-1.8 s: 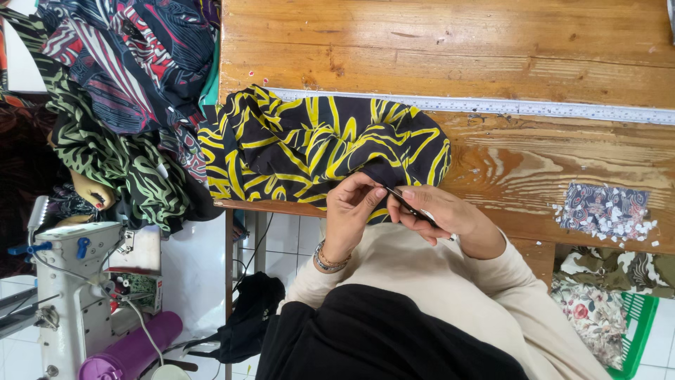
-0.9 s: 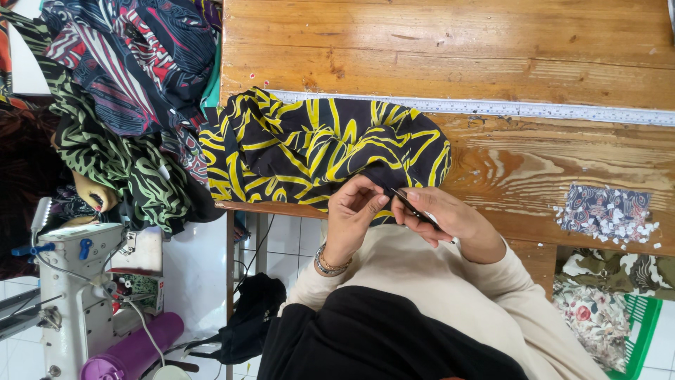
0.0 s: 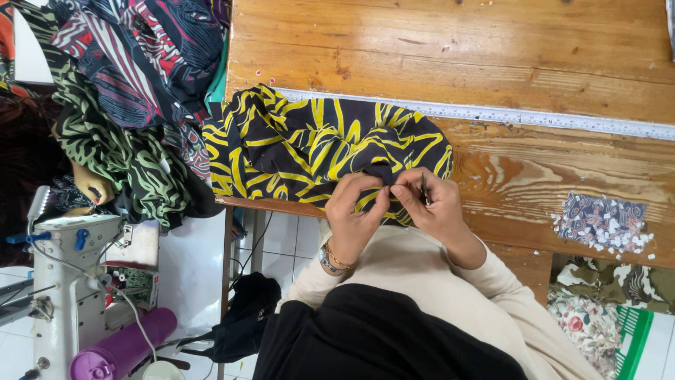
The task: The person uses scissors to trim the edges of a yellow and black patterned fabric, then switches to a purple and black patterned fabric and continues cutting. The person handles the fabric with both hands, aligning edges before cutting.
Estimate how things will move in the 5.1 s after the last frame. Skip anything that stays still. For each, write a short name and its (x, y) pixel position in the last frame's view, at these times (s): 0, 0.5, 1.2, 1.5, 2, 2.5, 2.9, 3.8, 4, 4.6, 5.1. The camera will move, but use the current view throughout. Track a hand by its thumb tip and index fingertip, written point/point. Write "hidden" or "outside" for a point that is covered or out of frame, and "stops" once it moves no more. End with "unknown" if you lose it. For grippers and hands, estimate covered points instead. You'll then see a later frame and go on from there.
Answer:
black thread snips: (424, 190) (419, 214) (416, 218) (428, 181) (421, 181) (433, 204) (418, 216) hidden hidden (415, 188) (427, 208)
left hand: (382, 188)/(376, 183) (386, 193)/(384, 189) (383, 193)/(381, 191) (387, 200)/(383, 195) (387, 191)/(382, 186) (388, 195)/(385, 189) (391, 202)/(387, 197) (390, 205)/(386, 198) (390, 206)/(386, 200) (379, 183)/(375, 175) (376, 189)/(374, 186)
right hand: (394, 187)/(401, 187) (419, 197)/(403, 221) (402, 197)/(402, 221) (403, 187)/(399, 170) (394, 171)/(406, 175) (435, 190)/(419, 211) (414, 197)/(404, 224) (401, 205)/(406, 226) (403, 206)/(409, 227) (394, 183)/(401, 180) (424, 187)/(406, 211)

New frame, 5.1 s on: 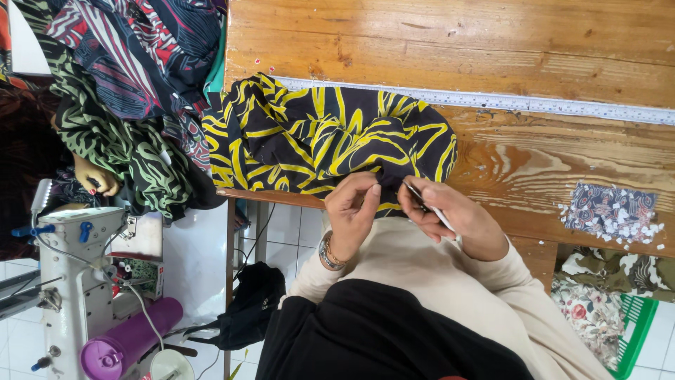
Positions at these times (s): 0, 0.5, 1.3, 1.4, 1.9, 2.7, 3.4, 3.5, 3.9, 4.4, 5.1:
yellow and black patterned garment: (330, 142) (330, 147) (331, 147) (331, 147) (330, 150) (322, 151) (317, 151) (318, 150) (317, 150) (318, 147) (322, 148)
black thread snips: (428, 207) (414, 209) (430, 222) (432, 224) (448, 181) (459, 180) (466, 174) (471, 187) (464, 189) (472, 201) (466, 181)
left hand: (377, 186)/(376, 183) (386, 192)/(384, 188) (388, 196)/(386, 192) (386, 193)/(383, 188) (369, 173)/(385, 157) (361, 175)/(370, 181) (382, 183)/(384, 190) (382, 185)/(382, 192) (391, 202)/(385, 193) (381, 208)/(391, 209) (388, 235)/(377, 213)
right hand: (426, 185)/(407, 210) (414, 190)/(402, 219) (407, 195)/(410, 221) (415, 192)/(407, 206) (419, 176)/(426, 159) (420, 185)/(441, 160) (438, 176)/(450, 162) (435, 180)/(451, 168) (428, 193)/(450, 177) (429, 212)/(443, 185) (436, 189)/(454, 177)

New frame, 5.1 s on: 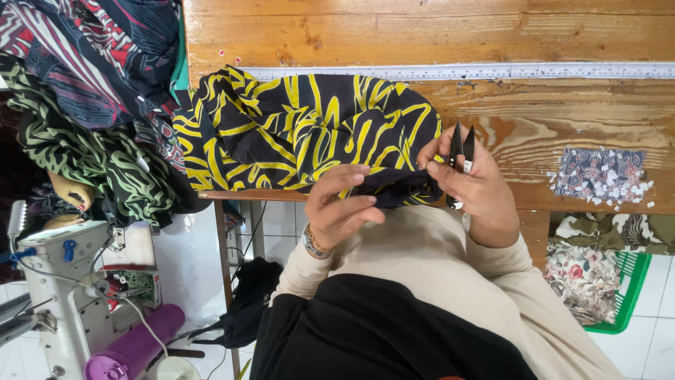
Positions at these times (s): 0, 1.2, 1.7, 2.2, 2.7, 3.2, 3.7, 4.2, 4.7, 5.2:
black thread snips: (461, 155) (456, 177) (469, 145) (456, 177) (450, 184) (466, 191) (436, 204) (439, 170) (423, 163) (430, 160)
left hand: (386, 219)/(373, 198) (388, 170)/(384, 179) (389, 175)/(395, 172) (393, 192)/(385, 182) (390, 186)/(385, 176) (370, 194)/(369, 187) (382, 177)/(369, 170) (375, 170)/(374, 167) (378, 166)/(368, 161) (377, 177)/(381, 176)
right hand: (431, 167)/(448, 153) (421, 162)/(429, 166) (440, 147)/(439, 150) (413, 178)/(422, 174) (416, 186)/(417, 171) (422, 178)/(427, 175) (404, 170)/(413, 173) (405, 160)/(406, 156) (391, 164)/(397, 162) (397, 161)/(395, 156)

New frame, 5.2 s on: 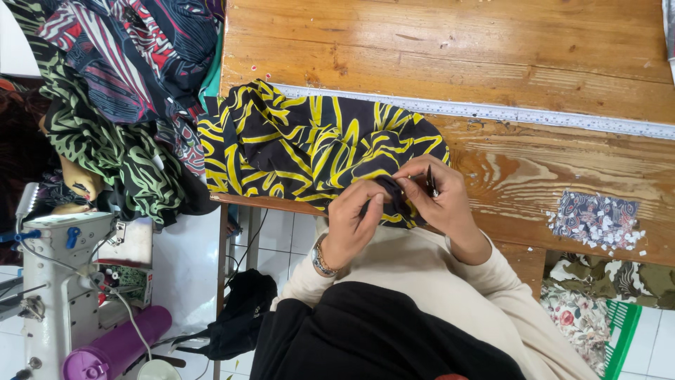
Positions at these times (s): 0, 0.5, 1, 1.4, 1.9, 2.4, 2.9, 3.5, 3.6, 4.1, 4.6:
yellow and black patterned garment: (324, 152) (326, 150) (318, 150) (321, 152) (323, 149) (327, 153) (321, 158) (319, 151) (318, 153) (314, 153) (309, 155)
black thread snips: (431, 183) (442, 197) (455, 201) (429, 224) (447, 207) (452, 214) (483, 201) (445, 191) (431, 189) (421, 190) (458, 194)
left hand: (382, 193)/(386, 192) (392, 194)/(392, 186) (390, 190)/(390, 192) (396, 191)/(394, 193) (405, 194)/(402, 195) (418, 194)/(413, 196) (397, 180)/(391, 173) (406, 190)/(403, 187) (407, 192)/(403, 189) (408, 196)/(402, 192) (393, 195)/(397, 187)
right hand: (401, 181)/(400, 176) (415, 191)/(416, 183) (420, 181)/(424, 175) (405, 202)/(413, 195) (420, 199)/(427, 193) (431, 202)/(434, 197) (459, 201)/(452, 201) (423, 199)/(442, 150) (424, 197)/(425, 156) (424, 190)/(411, 170) (421, 199)/(423, 176)

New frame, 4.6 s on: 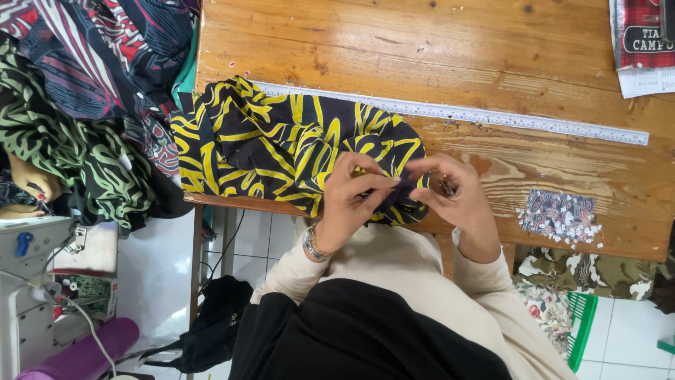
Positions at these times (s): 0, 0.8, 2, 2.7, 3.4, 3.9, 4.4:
black thread snips: (446, 186) (431, 201) (418, 192) (420, 183) (445, 198) (445, 199) (487, 195)
left hand: (384, 189)/(389, 180) (393, 185)/(385, 174) (377, 180)/(363, 155) (358, 182)/(344, 165) (372, 183)/(372, 179) (378, 201)/(379, 201) (384, 203)/(381, 210)
right hand: (411, 192)/(412, 170) (398, 188)/(405, 186) (391, 180)/(396, 178) (394, 173)/(396, 176) (408, 194)/(416, 175) (407, 201)/(406, 190) (461, 189)/(447, 189)

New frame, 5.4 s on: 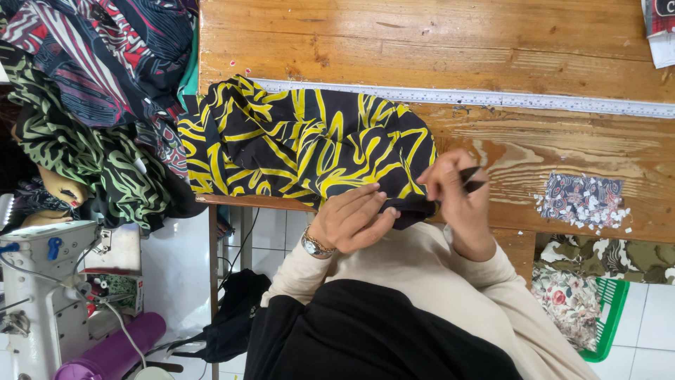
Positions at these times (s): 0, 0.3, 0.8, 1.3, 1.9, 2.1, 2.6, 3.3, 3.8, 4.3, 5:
yellow and black patterned garment: (307, 149) (309, 148) (315, 151) (314, 148) (309, 145) (308, 148) (294, 154) (296, 161) (298, 156) (295, 154) (292, 152)
black thread snips: (466, 180) (433, 205) (442, 208) (454, 196) (441, 189) (430, 205) (460, 186) (430, 200) (457, 191) (456, 189) (460, 179)
left hand: (390, 208)/(391, 208) (393, 213)/(382, 208) (402, 216)/(386, 207) (396, 200)/(395, 190) (393, 188)/(390, 178) (389, 186)/(390, 168) (396, 186)/(399, 168) (386, 194)/(373, 157) (357, 192)/(379, 190) (377, 180)/(380, 182) (385, 190)/(383, 188)
right hand: (449, 163)/(439, 175) (404, 213)/(412, 207) (408, 206)/(410, 206) (426, 184)/(427, 189) (411, 183)/(417, 177) (415, 197)/(419, 190) (430, 176)/(440, 175) (405, 215)/(411, 170) (428, 196)/(430, 194) (423, 182)/(423, 173) (431, 171)/(428, 169)

